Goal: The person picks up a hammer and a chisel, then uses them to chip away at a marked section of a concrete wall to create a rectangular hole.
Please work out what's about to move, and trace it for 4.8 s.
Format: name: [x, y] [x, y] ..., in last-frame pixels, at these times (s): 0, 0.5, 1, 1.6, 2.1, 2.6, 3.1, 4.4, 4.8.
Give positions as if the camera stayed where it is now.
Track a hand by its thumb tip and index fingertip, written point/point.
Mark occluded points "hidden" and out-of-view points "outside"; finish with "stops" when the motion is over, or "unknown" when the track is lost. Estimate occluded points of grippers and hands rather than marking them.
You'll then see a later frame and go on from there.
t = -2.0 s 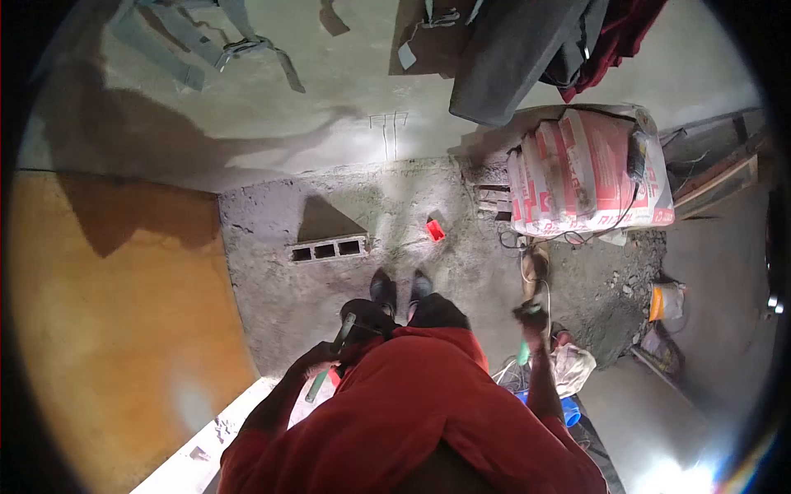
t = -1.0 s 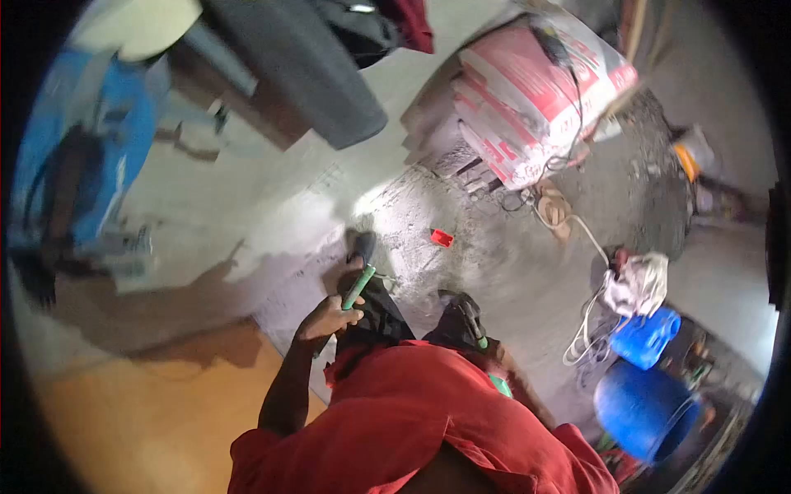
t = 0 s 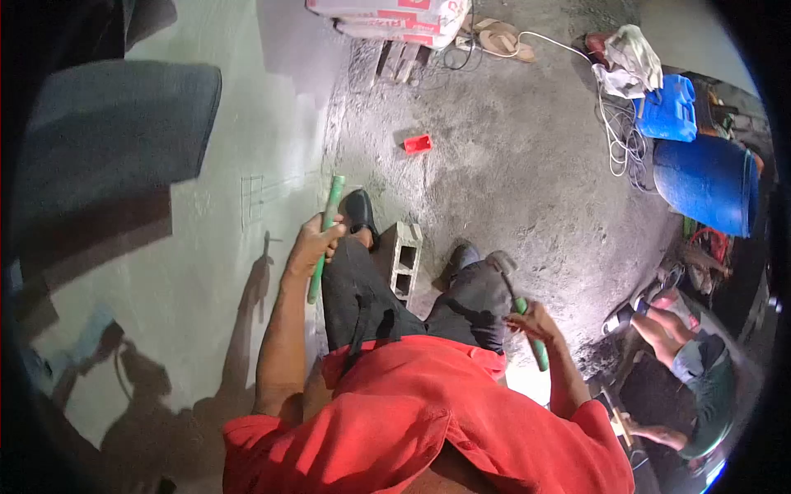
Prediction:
claw hammer with green handle: [522, 308] [490, 177] [436, 95] [439, 139] [433, 128] [397, 140] [477, 180] [451, 173] [451, 173]
green-handled chisel with metal spike: [325, 238] [364, 157] [385, 108] [373, 116] [363, 136] [351, 119] [455, 155] [459, 144] [459, 144]
left hand: [341, 220]/[336, 215] [379, 141]/[375, 141] [369, 135]/[362, 137] [350, 152]/[345, 151] [360, 146]/[360, 149] [360, 126]/[352, 123] [329, 172]/[329, 172] [346, 410]/[349, 409] [345, 415]/[348, 413]
right hand: [506, 312]/[512, 309] [467, 179]/[479, 173] [393, 120]/[404, 115] [400, 162]/[407, 158] [401, 145]/[410, 141] [371, 150]/[378, 144] [445, 168]/[461, 162] [503, 409]/[498, 397] [503, 410]/[499, 399]

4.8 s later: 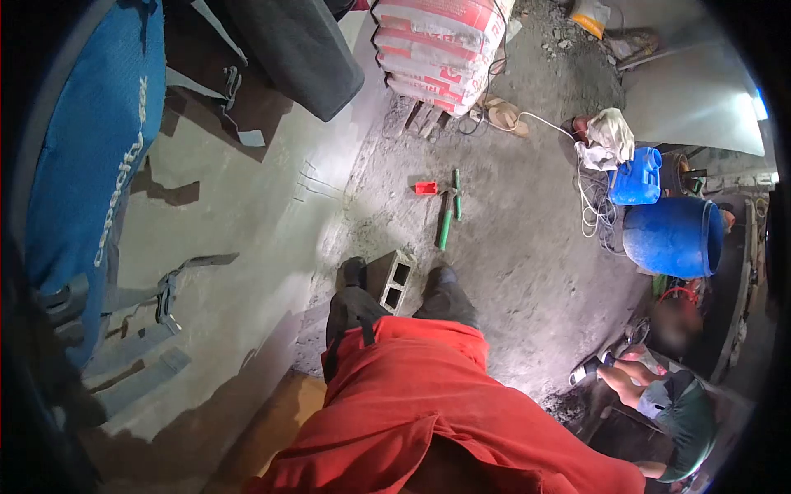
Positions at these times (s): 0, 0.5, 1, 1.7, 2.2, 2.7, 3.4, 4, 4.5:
hollow concrete block: [395, 283] [395, 283] [395, 283] [399, 289] [403, 310] [405, 300] stops
left hand: [339, 371]/[342, 370] [344, 376]/[348, 375] [324, 346]/[326, 348] [386, 295]/[383, 290] [389, 321]/[387, 316] [356, 330]/[349, 326] [403, 394]/[390, 395] [360, 386]/[353, 381] [367, 370]/[365, 361]
right hand: [484, 381]/[479, 375] [487, 384]/[483, 378] [484, 399]/[481, 395] [499, 385]/[498, 384] [494, 392]/[494, 392] [499, 393]/[495, 392] [518, 391]/[513, 393] [458, 328]/[455, 337] [406, 343]/[400, 337]

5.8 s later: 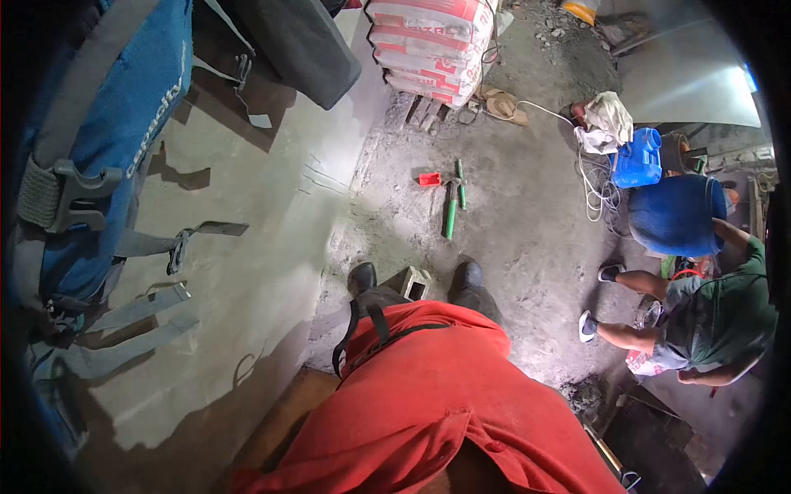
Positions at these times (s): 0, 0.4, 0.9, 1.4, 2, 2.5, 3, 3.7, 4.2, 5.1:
claw hammer with green handle: [452, 206] [452, 206] [452, 206] [452, 206] [452, 206] [454, 206] [437, 198] [404, 233] [417, 212] [352, 220]
green-handled chisel with metal spike: [461, 183] [461, 183] [461, 183] [461, 183] [461, 183] [461, 183] [409, 187] [334, 184] [287, 195] [297, 185]
left hand: [349, 367]/[345, 360] [349, 366]/[345, 359] [338, 357]/[331, 351] [380, 352]/[374, 356] [387, 197]/[383, 197] [414, 196]/[411, 187] [405, 197]/[399, 187] [345, 228]/[344, 224] [309, 228]/[307, 226] [311, 226]/[310, 230]
right hand: [507, 395]/[500, 392] [506, 394]/[498, 392] [504, 349]/[504, 343] [502, 338]/[506, 344] [468, 212]/[475, 211] [447, 197]/[459, 196] [440, 183]/[438, 183] [395, 225]/[394, 220] [411, 213]/[414, 207] [350, 217]/[353, 211]

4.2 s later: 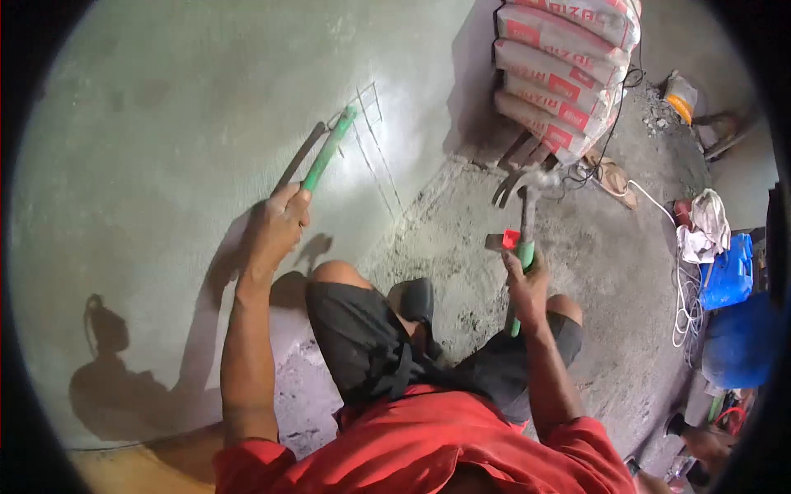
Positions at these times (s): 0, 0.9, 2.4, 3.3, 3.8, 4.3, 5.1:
claw hammer with green handle: [525, 251] [404, 158] [385, 172] [424, 191] [401, 188] [440, 205] [426, 177]
green-handled chisel with metal spike: [315, 173] [335, 168] [352, 172] [350, 186] [351, 183] [346, 183] [369, 208]
left hand: [308, 188]/[310, 193] [314, 187]/[312, 202] [336, 192]/[328, 198] [320, 211]/[311, 210] [332, 207]/[340, 218] [326, 211]/[318, 213] [341, 224]/[331, 218]
right hand: [509, 251]/[514, 245] [405, 156]/[416, 168] [378, 172]/[406, 179] [435, 178]/[433, 201] [392, 184]/[409, 193] [447, 194]/[439, 216] [428, 174]/[430, 191]

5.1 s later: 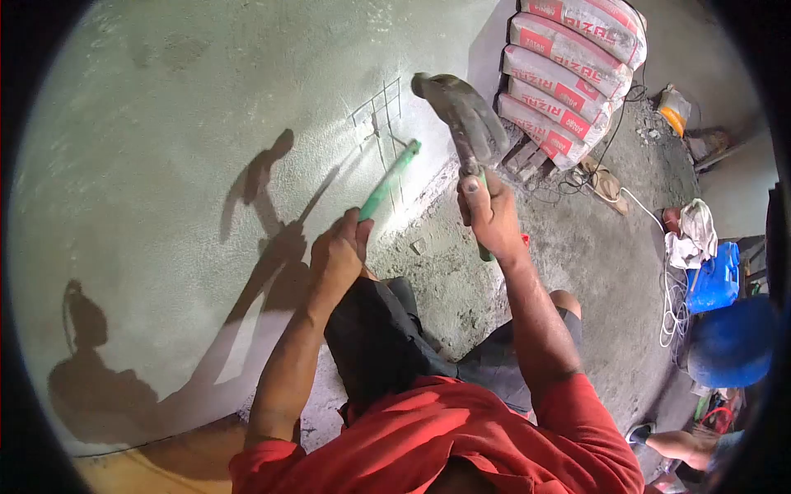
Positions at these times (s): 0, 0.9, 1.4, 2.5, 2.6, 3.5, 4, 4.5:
claw hammer with green handle: [477, 175] [480, 159] [466, 161] [494, 147] [520, 124] [476, 167] [483, 152] [492, 123]
green-handled chisel with metal spike: [373, 204] [379, 164] [422, 158] [404, 158] [405, 158] [421, 195] [390, 172] [390, 170]
left hand: [368, 217]/[356, 211] [379, 178]/[370, 183] [429, 166]/[436, 183] [414, 163]/[415, 178] [415, 163]/[417, 177] [425, 209]/[426, 222] [398, 178]/[400, 195] [395, 179]/[400, 194]
right hand: [469, 172]/[464, 189] [476, 164]/[464, 178] [462, 153]/[457, 172] [491, 134]/[478, 151] [500, 127]/[486, 139] [472, 161]/[465, 180] [473, 152]/[465, 168] [467, 128]/[465, 137]

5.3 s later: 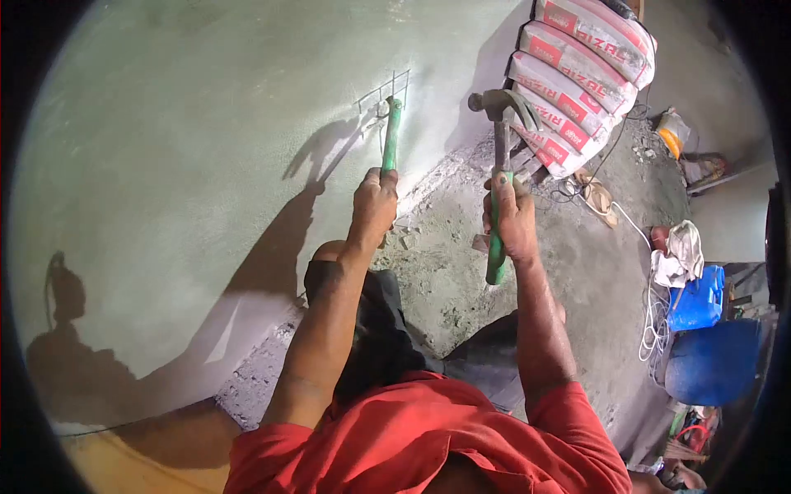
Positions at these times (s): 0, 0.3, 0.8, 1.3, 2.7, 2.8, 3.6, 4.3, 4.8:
claw hammer with green handle: [502, 179] [494, 138] [475, 102] [481, 132] [484, 155] [450, 154] [482, 184] [504, 175] [455, 154]
green-handled chisel with metal spike: [389, 158] [386, 161] [386, 162] [387, 162] [395, 147] [397, 145] [397, 193] [380, 138] [376, 136]
left hand: [393, 167]/[392, 178] [391, 166]/[392, 180] [392, 167]/[394, 179] [395, 167]/[397, 182] [404, 156]/[387, 160] [406, 154]/[388, 159] [397, 200]/[386, 200] [377, 151]/[365, 149] [377, 151]/[364, 150]
right hand: [502, 172]/[488, 187] [487, 136]/[476, 149] [450, 112]/[454, 123] [468, 128]/[471, 149] [485, 146]/[466, 165] [446, 139]/[435, 166] [479, 170]/[470, 192] [512, 168]/[487, 187] [452, 145]/[445, 166]

